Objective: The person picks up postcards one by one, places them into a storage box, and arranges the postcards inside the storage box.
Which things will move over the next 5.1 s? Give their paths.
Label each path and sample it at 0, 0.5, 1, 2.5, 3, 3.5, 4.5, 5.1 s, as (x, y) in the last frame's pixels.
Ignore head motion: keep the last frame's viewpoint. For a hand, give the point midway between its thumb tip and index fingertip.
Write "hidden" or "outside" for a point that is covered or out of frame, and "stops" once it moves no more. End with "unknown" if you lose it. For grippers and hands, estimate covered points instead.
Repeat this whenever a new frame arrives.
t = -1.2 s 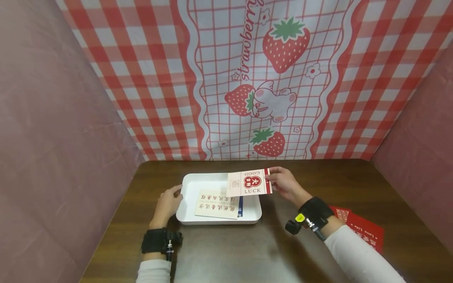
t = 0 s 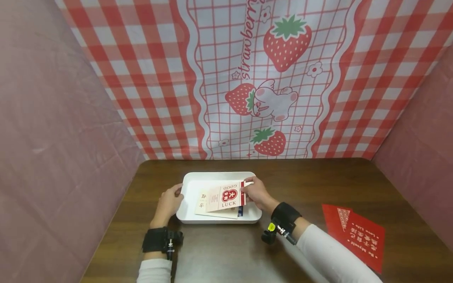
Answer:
right hand: (246, 185) (244, 189) (243, 192) (266, 181) (280, 180) (291, 182) (308, 189) (317, 195)

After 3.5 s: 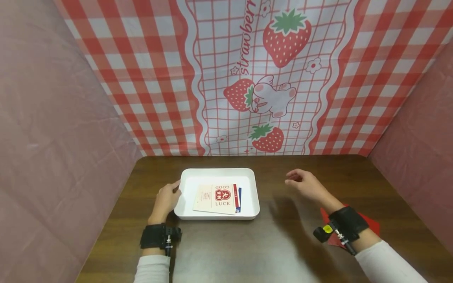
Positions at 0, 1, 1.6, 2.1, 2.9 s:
right hand: (289, 179) (306, 185) (314, 191) (322, 196) (335, 199)

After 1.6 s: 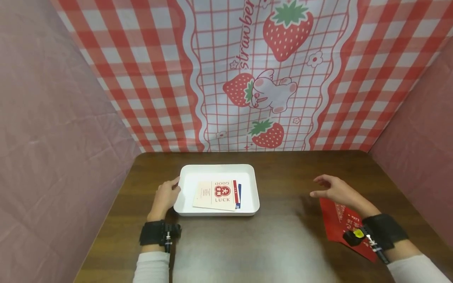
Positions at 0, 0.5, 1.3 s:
right hand: (315, 188) (322, 192) (336, 195)

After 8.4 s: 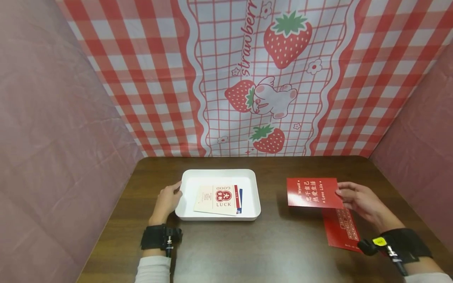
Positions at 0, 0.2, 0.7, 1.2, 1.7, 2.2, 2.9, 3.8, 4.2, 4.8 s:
red Be Myself postcard: (314, 193) (312, 191) (307, 188) (298, 185) (290, 182) (283, 182) (276, 180) (258, 178) (252, 177) (241, 179)
right hand: (340, 187) (338, 186) (333, 184) (324, 181) (315, 177) (308, 177) (300, 175) (282, 173) (276, 173) (264, 173)

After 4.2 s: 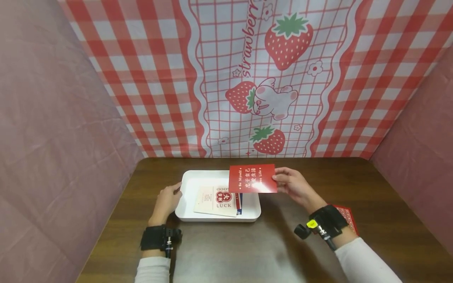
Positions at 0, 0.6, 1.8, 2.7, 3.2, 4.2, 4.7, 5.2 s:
red Be Myself postcard: (253, 178) (241, 180) (227, 194) (222, 197) stops
right hand: (277, 174) (264, 174) (247, 187) (243, 192) (244, 190) (252, 186) (259, 182) (264, 185)

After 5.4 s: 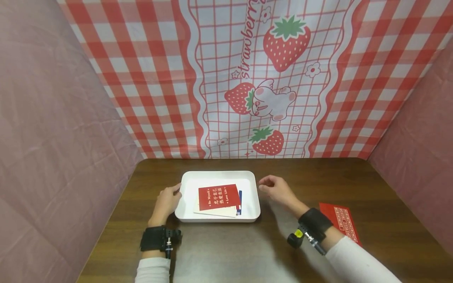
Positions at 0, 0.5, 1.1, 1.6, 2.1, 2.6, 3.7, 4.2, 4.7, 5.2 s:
right hand: (264, 185) (271, 185) (285, 188) (294, 190) (305, 191) (316, 197) (331, 211) stops

